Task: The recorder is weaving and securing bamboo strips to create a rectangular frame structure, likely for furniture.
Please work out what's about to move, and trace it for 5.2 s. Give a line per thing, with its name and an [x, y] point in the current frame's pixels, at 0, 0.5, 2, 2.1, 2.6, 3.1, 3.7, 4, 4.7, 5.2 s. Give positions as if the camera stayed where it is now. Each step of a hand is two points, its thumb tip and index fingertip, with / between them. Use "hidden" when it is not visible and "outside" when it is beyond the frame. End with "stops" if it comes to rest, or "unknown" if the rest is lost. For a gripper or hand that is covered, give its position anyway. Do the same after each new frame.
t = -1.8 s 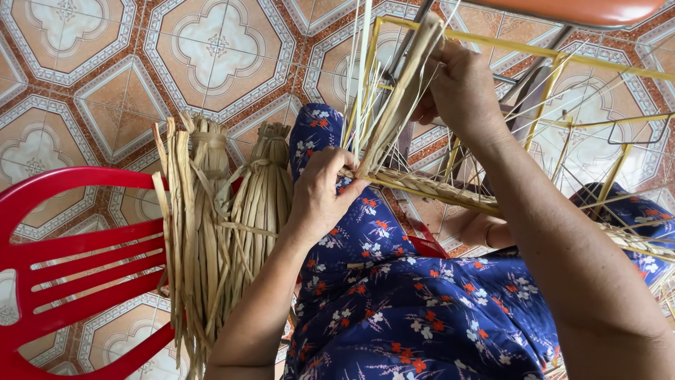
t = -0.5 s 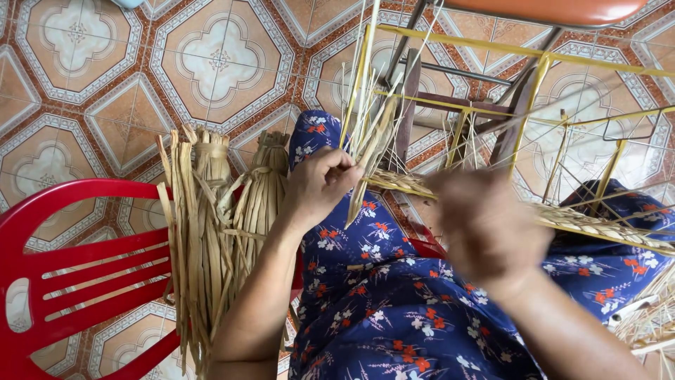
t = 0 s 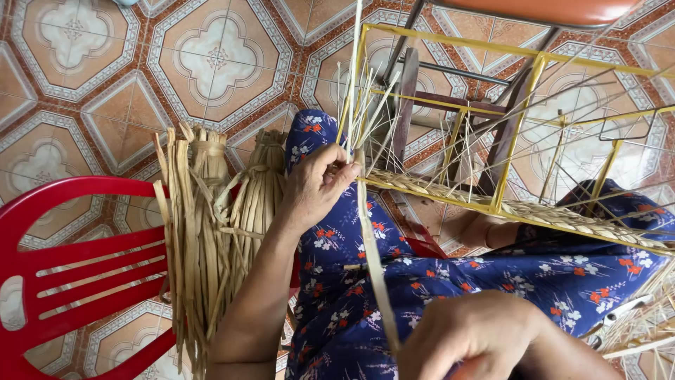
yellow wire basket frame with thin sticks: [517, 137] [518, 132] [519, 131] [518, 133] [525, 129] [524, 129] [526, 129] [525, 126] [527, 128] [523, 133]
flat dried weaving strip: [374, 259] [410, 216] [417, 59] [413, 36] [362, 32] [361, 58] [363, 46] [362, 53] [348, 61] [347, 64]
left hand: [359, 164]/[350, 169] [359, 160]/[347, 168] [362, 164]/[362, 155] [366, 175]/[366, 160] [370, 176]/[368, 175] [373, 184]/[366, 174] [366, 174]/[364, 163] [371, 180]/[365, 168] [370, 164]/[369, 163] [367, 161]/[364, 153]
right hand: [422, 362]/[419, 352] [486, 281]/[470, 274] outside outside [404, 73]/[404, 84] [402, 88]/[401, 99] [395, 89]/[392, 97] [396, 89]/[395, 98] [461, 127]/[479, 83] [375, 181]/[381, 172]

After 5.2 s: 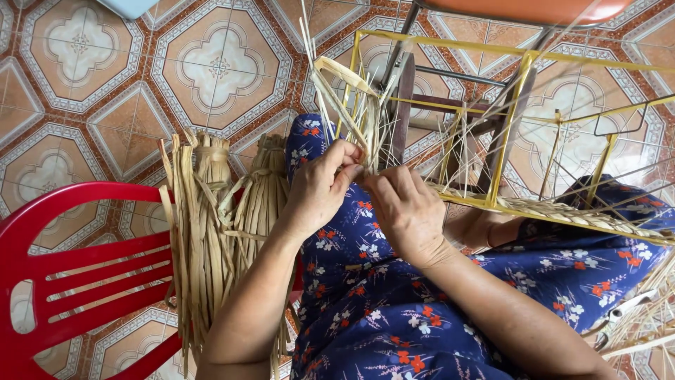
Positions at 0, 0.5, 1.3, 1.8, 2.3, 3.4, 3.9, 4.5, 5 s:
flat dried weaving strip: [335, 72] [368, 253] [395, 255] [409, 206] [401, 42] [402, 102] [401, 99] [399, 96] [397, 113]
left hand: [359, 165]/[356, 158] [360, 164]/[357, 155] [366, 175]/[372, 169] [357, 176]/[361, 171] [366, 179]/[359, 172] [366, 176]/[357, 166] [366, 177]/[356, 164] [359, 172]/[353, 160] [368, 168]/[360, 170]
right hand: [368, 185]/[374, 176] [407, 378]/[403, 378] [440, 379]/[413, 344] [452, 239]/[418, 215] unknown

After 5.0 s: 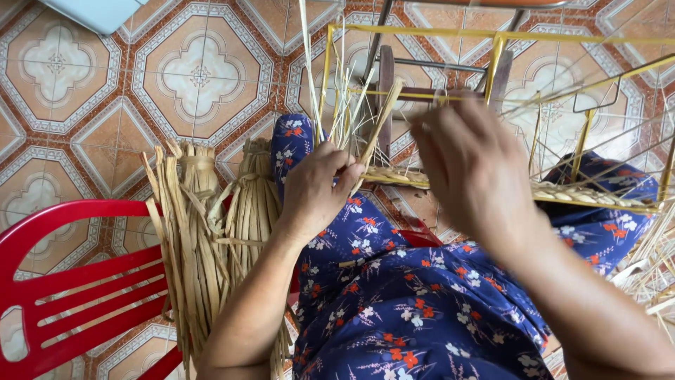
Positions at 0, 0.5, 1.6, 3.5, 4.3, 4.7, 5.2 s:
flat dried weaving strip: [385, 114] [383, 128] [489, 243] [416, 70] [408, 111] [401, 116] [394, 141]
left hand: [360, 170]/[353, 173] [360, 167]/[349, 171] [360, 165]/[348, 168] [364, 180]/[367, 179] [373, 188]/[363, 176] [373, 189]/[361, 174] [368, 187]/[364, 176]
right hand: [406, 142]/[412, 125] [364, 248]/[362, 242] [452, 247]/[437, 241] [426, 17]/[413, 35] [394, 110]/[388, 112] [389, 118]/[383, 118] [395, 146]/[384, 132]

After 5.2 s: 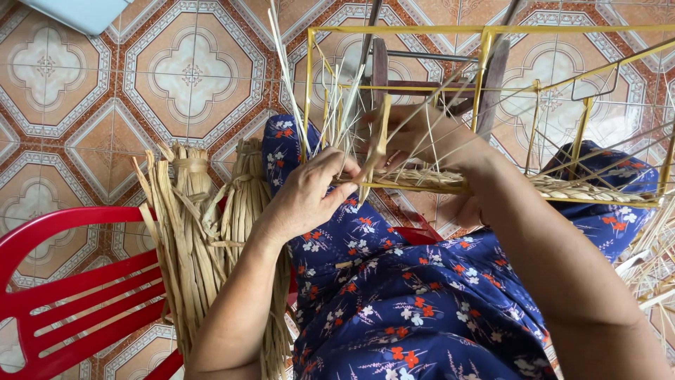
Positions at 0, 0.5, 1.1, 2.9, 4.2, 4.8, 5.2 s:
yellow wire basket frame with thin sticks: [481, 112] [480, 114] [475, 109] [474, 112] [474, 110] [471, 112] [468, 120]
flat dried weaving strip: [380, 135] [386, 109] [380, 276] [388, 76] [376, 150] [372, 147] [381, 281]
left hand: [355, 184]/[350, 173] [350, 173]/[347, 154] [348, 168]/[342, 148] [364, 189]/[351, 167] [361, 181]/[352, 177] [356, 177]/[348, 173] [357, 179]/[346, 179]
right hand: [382, 140]/[371, 126] [398, 234]/[390, 214] [397, 297]/[376, 286] [417, 14]/[417, 19] [453, 69]/[437, 55] [364, 220]/[366, 211] [398, 242]/[352, 234]

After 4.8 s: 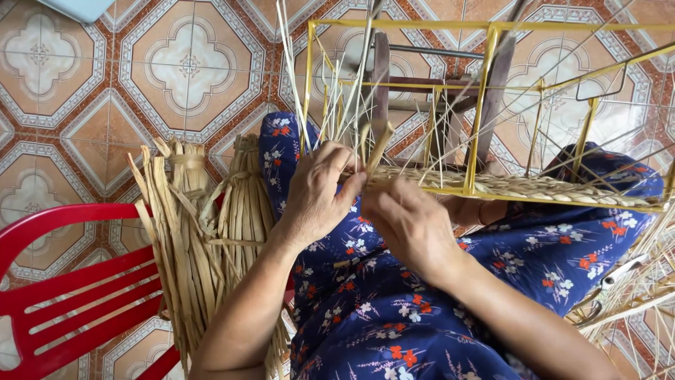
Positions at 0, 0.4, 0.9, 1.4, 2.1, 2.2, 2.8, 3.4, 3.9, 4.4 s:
flat dried weaving strip: [380, 146] [386, 281] [435, 238] [413, 73] [438, 54] [389, 101] [405, 102] [397, 115] [386, 130] [378, 140]
left hand: [362, 176]/[354, 171] [363, 178]/[351, 178] [366, 178]/[375, 174] [366, 167]/[355, 170] [371, 158]/[366, 155] [370, 178]/[362, 160] [379, 183]/[366, 170] [371, 175]/[359, 159] [361, 168]/[356, 158] [362, 161]/[353, 167]
right hand: [370, 220]/[372, 211] [404, 242]/[359, 234] [409, 235]/[390, 204] [434, 184]/[423, 180] [390, 86]/[386, 83] [413, 35]/[410, 37] [403, 100]/[396, 100] [388, 109]/[384, 117] [476, 134]/[469, 124] [378, 190]/[378, 180]

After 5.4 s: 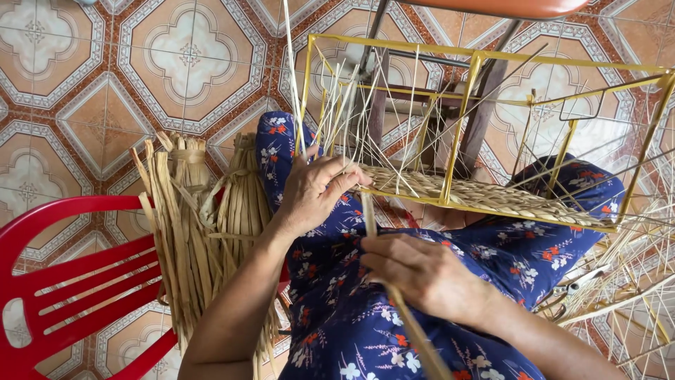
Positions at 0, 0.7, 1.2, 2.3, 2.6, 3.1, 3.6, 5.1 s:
flat dried weaving strip: [388, 285] [434, 75] [420, 68] [384, 140] [382, 140] [386, 152] [375, 175] [398, 67]
left hand: [357, 175]/[360, 177] [367, 172]/[355, 176] [367, 167]/[356, 172] [371, 193]/[358, 173] [360, 194]/[350, 171] [367, 185]/[355, 185] [371, 182]/[355, 181] [366, 173]/[364, 173]
right hand: [374, 276]/[369, 259] [435, 178]/[424, 160] [381, 156]/[373, 135] [378, 137]/[370, 142] [373, 144]/[367, 136] [441, 172]/[442, 162] [376, 249]/[376, 249] [419, 179]/[409, 168]

